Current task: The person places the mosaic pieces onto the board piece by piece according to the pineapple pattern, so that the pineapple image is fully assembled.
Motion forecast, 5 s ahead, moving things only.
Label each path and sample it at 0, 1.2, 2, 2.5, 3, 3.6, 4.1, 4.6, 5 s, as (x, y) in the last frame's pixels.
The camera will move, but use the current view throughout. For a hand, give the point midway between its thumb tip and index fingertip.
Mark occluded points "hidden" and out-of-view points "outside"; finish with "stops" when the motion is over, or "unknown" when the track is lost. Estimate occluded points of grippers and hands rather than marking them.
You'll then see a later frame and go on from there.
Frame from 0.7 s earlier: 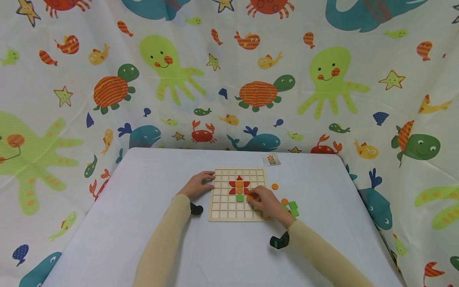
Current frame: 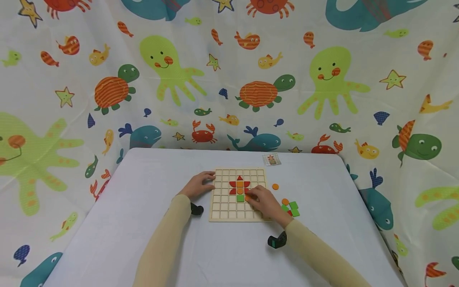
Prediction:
orange round mosaic piece: (275, 187) (275, 187) (275, 187) (275, 187) (276, 186) (249, 192) (233, 198) stops
right hand: (242, 199) (277, 183) (272, 188) (271, 188) (270, 186) (244, 194) (227, 200) (226, 200) (242, 194)

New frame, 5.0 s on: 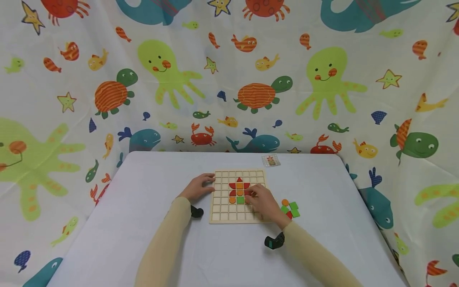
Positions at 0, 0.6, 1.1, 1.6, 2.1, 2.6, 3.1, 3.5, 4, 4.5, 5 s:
orange round mosaic piece: (285, 203) (285, 203) (285, 203) (285, 202) (284, 195) (284, 188) (265, 192) (242, 205) stops
right hand: (241, 195) (289, 194) (289, 201) (284, 202) (281, 197) (279, 189) (259, 193) (237, 206) (234, 208) (238, 205) (278, 198)

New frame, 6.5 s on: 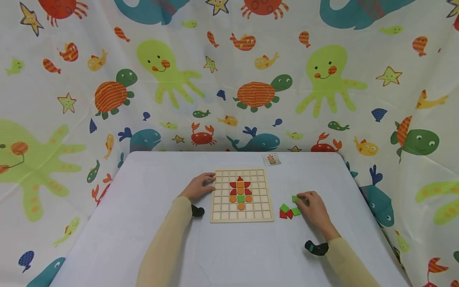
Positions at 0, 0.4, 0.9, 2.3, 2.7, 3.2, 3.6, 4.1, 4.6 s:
green square mosaic piece: (296, 199) (295, 199) (295, 198) (250, 207) stops
right hand: (294, 200) (294, 200) (293, 200) (245, 209) (245, 208) (266, 198) (296, 201) (291, 211) (292, 212)

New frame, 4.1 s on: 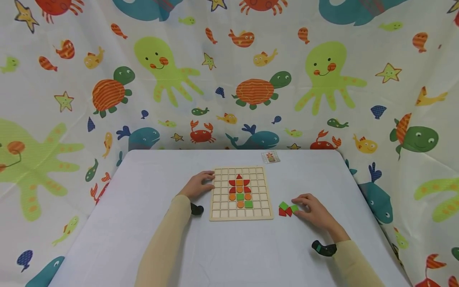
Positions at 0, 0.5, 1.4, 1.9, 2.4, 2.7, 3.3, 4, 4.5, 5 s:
green square mosaic piece: (295, 208) (295, 208) (273, 193) (246, 201) (233, 205) stops
right hand: (291, 209) (291, 209) (267, 194) (240, 203) (226, 207) (226, 207) (243, 201) (281, 205) (281, 203) (281, 200)

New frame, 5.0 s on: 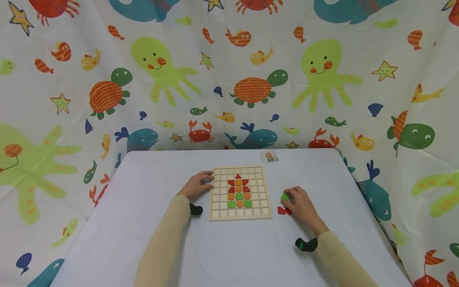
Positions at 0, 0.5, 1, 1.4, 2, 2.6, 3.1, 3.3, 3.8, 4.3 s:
green square mosaic piece: (285, 197) (277, 194) (243, 209) stops
right hand: (280, 198) (272, 195) (237, 211) (235, 213) (236, 214) (282, 206) (289, 211) stops

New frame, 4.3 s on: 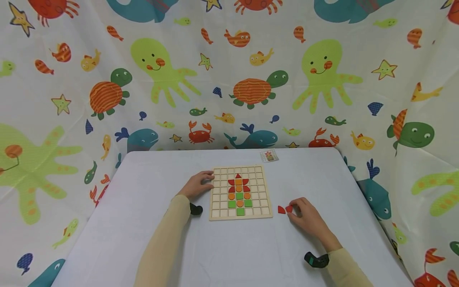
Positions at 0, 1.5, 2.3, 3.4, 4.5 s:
red quarter-circle mosaic piece: (289, 209) (260, 208) (248, 211) stops
right hand: (286, 211) (253, 211) (243, 214) (271, 205) (277, 212)

